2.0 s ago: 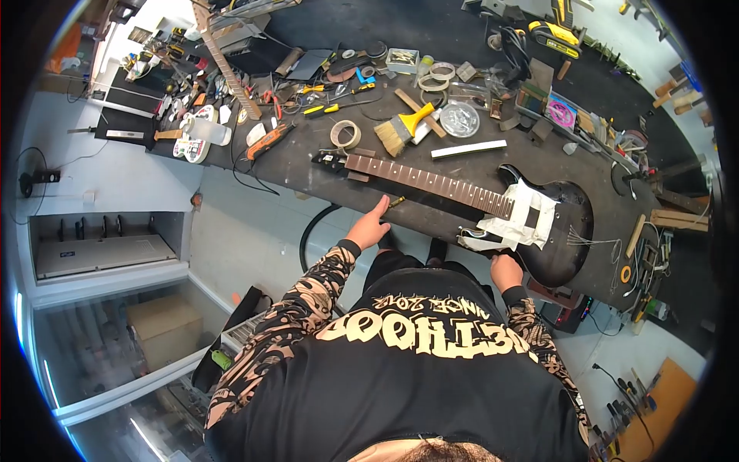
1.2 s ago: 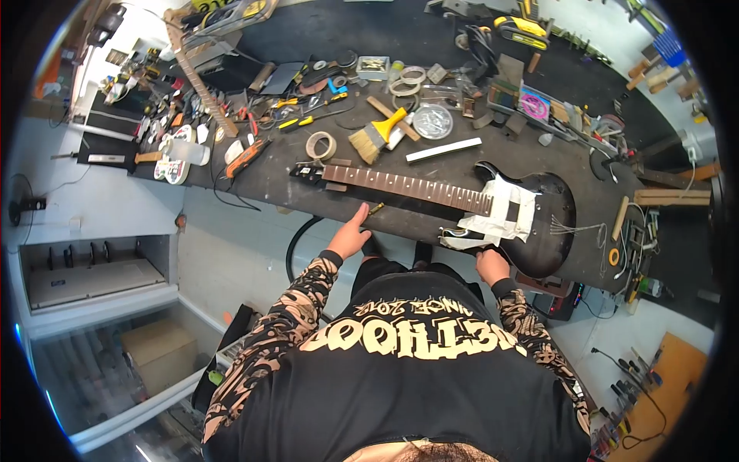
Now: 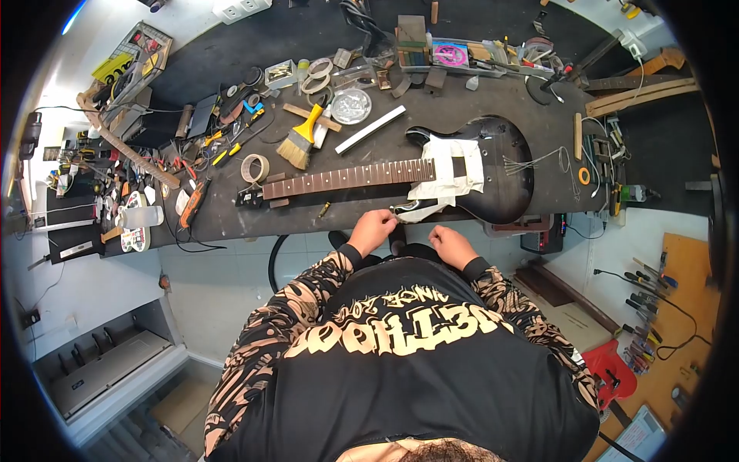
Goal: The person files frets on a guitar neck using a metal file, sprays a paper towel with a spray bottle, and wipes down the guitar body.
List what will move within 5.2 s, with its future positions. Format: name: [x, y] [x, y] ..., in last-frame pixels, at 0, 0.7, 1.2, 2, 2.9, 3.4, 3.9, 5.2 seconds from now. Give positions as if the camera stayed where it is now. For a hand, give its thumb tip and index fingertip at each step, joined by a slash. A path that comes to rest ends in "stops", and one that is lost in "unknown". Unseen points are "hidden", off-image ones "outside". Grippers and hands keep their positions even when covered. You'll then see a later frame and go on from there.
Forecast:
strip of masking tape: [418, 214] [438, 218] [475, 227] [436, 223] hidden hidden hidden hidden
left hand: [395, 222]/[391, 225] [433, 237]/[426, 234] [412, 238]/[426, 212] [375, 237]/[377, 221] [205, 356]/[199, 353] [283, 414]/[279, 413] [325, 424]/[325, 424] [154, 334]/[158, 323]
right hand: [432, 239]/[433, 238] [431, 230]/[440, 220] [469, 227]/[470, 218] [437, 244]/[434, 221] [200, 315]/[193, 310] [233, 393]/[238, 390] [213, 333]/[214, 330] [139, 332]/[137, 323]

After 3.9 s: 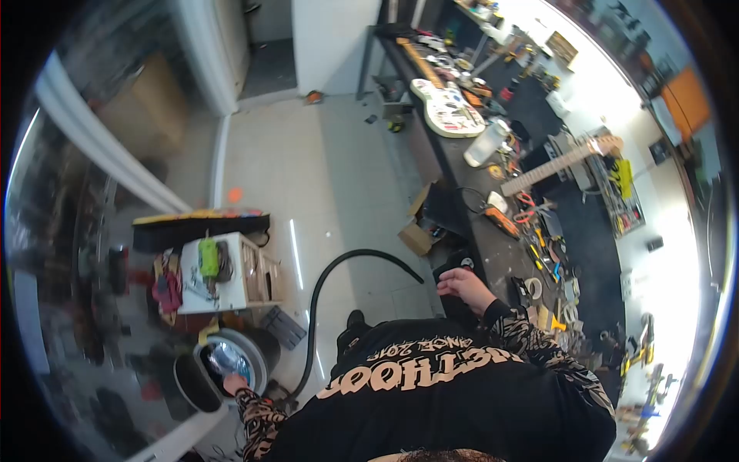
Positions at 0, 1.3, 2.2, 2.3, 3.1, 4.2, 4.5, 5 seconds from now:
white paper towel: hidden [535, 244] [556, 259] [559, 257] [580, 255] [559, 245] [560, 254] [574, 283]
spray bottle with green liquid: hidden hidden hidden hidden hidden [617, 23] [613, 21] [577, 228]
left hand: [239, 371]/[237, 370] [514, 241]/[516, 247] [553, 246]/[551, 235] [555, 247]/[554, 234] [578, 244]/[577, 240] [624, 29]/[610, 4] [616, 7]/outside [581, 230]/[590, 231]
right hand: [449, 282]/[441, 277] [550, 250]/[546, 238] [568, 258]/[566, 257] [572, 257]/[572, 252] [588, 259]/[576, 246] [564, 255]/[563, 250] [567, 266]/[565, 258] [577, 293]/[576, 284]

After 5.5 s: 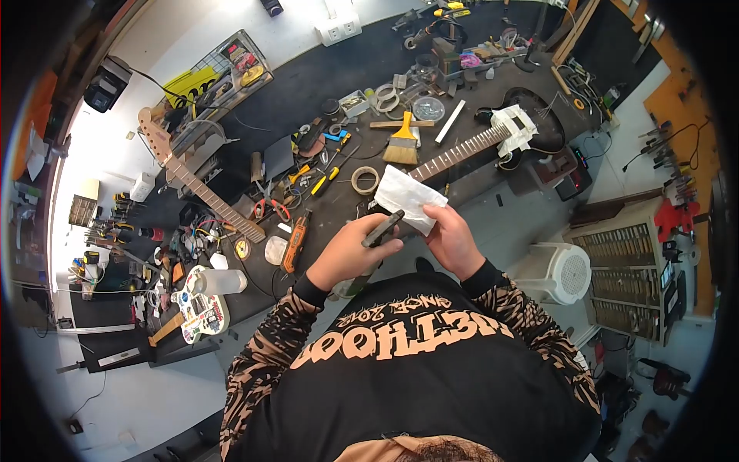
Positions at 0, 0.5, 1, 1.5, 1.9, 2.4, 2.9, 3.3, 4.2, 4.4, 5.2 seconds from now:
white paper towel: [409, 199] [395, 199] [385, 200] [380, 200] [374, 205] [361, 218] [349, 235] [409, 259] [500, 164] [511, 151] [515, 148]
spray bottle with green liquid: [364, 259] [352, 259] [349, 260] [348, 258] [347, 264] [335, 277] [131, 285] hidden hidden hidden hidden
left hand: [398, 247]/[394, 233] [387, 241]/[380, 232] [381, 240]/[375, 228] [379, 238]/[373, 226] [374, 245]/[370, 227] [359, 257]/[354, 240] [111, 264]/[105, 247] unknown
right hand: [426, 207]/[411, 193] [411, 213]/[395, 190] [402, 208]/[383, 187] [398, 201]/[377, 186] [391, 205]/[369, 190] [378, 213]/[356, 202] [367, 225]/[350, 219] [425, 256]/[412, 248] unknown

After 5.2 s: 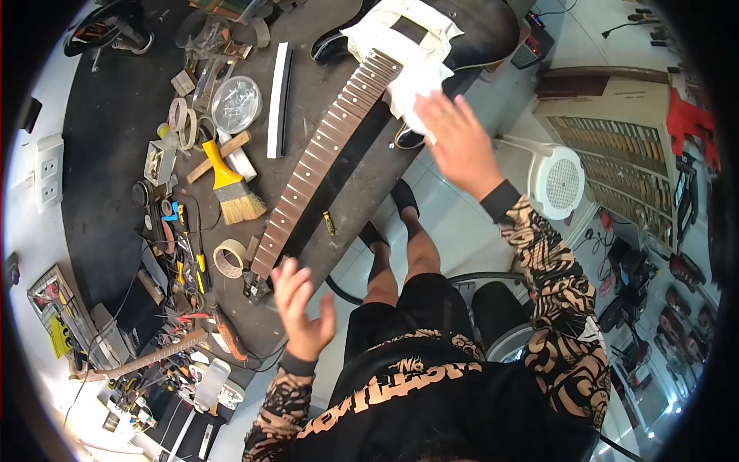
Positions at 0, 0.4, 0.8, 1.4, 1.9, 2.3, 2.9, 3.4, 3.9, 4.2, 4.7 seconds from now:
white paper towel: [418, 95] [419, 94] [417, 107] [395, 129] [424, 101] [413, 107] [480, 92] [418, 112] [471, 117] [430, 83] [491, 98]
left hand: [318, 294]/[302, 283] [379, 202]/[381, 177] [384, 192]/[385, 165] stops
right hand: [425, 153]/[411, 115] [427, 145]/[414, 107] [424, 151]/[414, 113] [418, 167]/[395, 142] [435, 145]/[419, 109] [428, 152]/[411, 115] [487, 118]/[481, 89] [429, 148]/[413, 112] [506, 117]/[495, 96] [442, 122]/[425, 95] [517, 108]/[499, 92]

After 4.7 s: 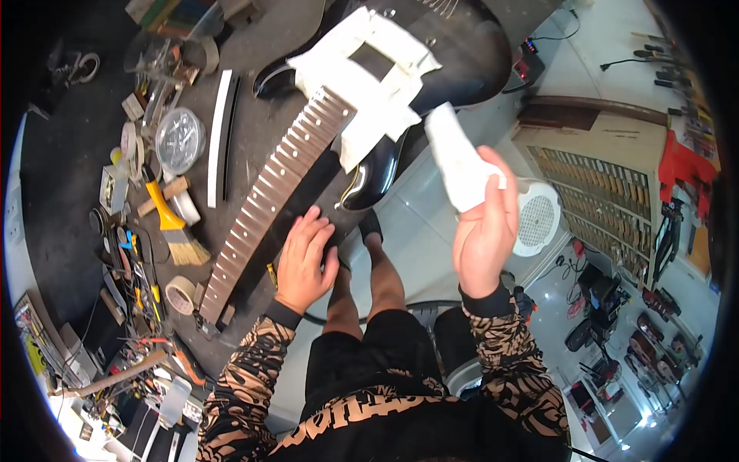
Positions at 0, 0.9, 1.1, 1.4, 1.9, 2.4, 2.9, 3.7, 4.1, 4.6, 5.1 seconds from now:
white paper towel: [462, 162] [419, 115] [367, 158] [430, 172] [370, 267] [367, 292] [372, 297] [354, 194] [365, 177] [376, 172] [350, 234]
left hand: [330, 248]/[331, 227] [331, 250]/[332, 227] [330, 249]/[331, 228] [331, 251]/[332, 228] [330, 281]/[316, 232] [357, 297]/[351, 274] [339, 299]/[349, 299] [344, 212]/[338, 195] stops
right hand: [493, 179]/[474, 153] [424, 166]/[413, 133] [377, 213]/[360, 193] [461, 186]/[442, 165] [400, 251]/[373, 245] [385, 290]/[376, 272] [407, 287]/[384, 276] [378, 222]/[351, 194] [378, 218]/[349, 190] [386, 213]/[362, 180] [378, 256]/[350, 234]

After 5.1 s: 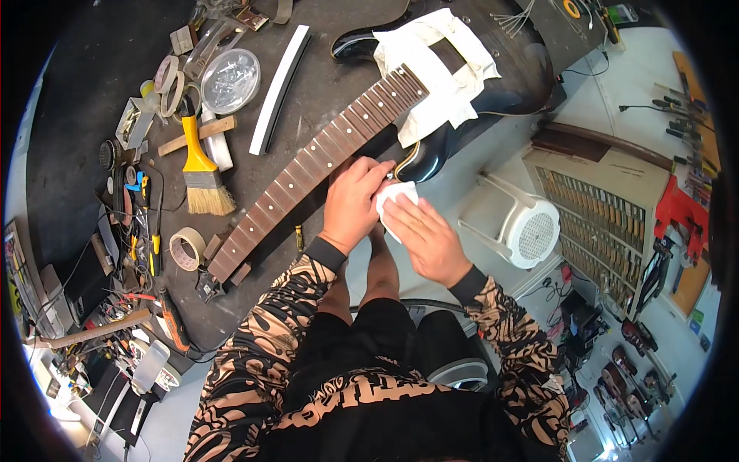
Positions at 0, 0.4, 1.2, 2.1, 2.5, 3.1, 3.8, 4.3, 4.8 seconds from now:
white paper towel: [396, 206] [454, 140] [444, 146] [405, 177] [435, 143] [460, 139] [501, 107] [430, 175] [437, 326]
left hand: [392, 182]/[392, 165] [391, 182]/[393, 165] [389, 184]/[390, 168] [392, 184]/[390, 168] [395, 184]/[392, 169] [395, 184]/[392, 169] [384, 234]/[382, 214] [366, 274]/[368, 257] [406, 339]/[417, 315]
right hand: [417, 232]/[398, 204] [457, 172]/[453, 134] [430, 183]/[420, 152] [419, 204]/[404, 188] [433, 182]/[421, 153] [445, 174]/[442, 138] [488, 134]/[488, 101] [422, 215]/[408, 184] [473, 319]/[448, 304]

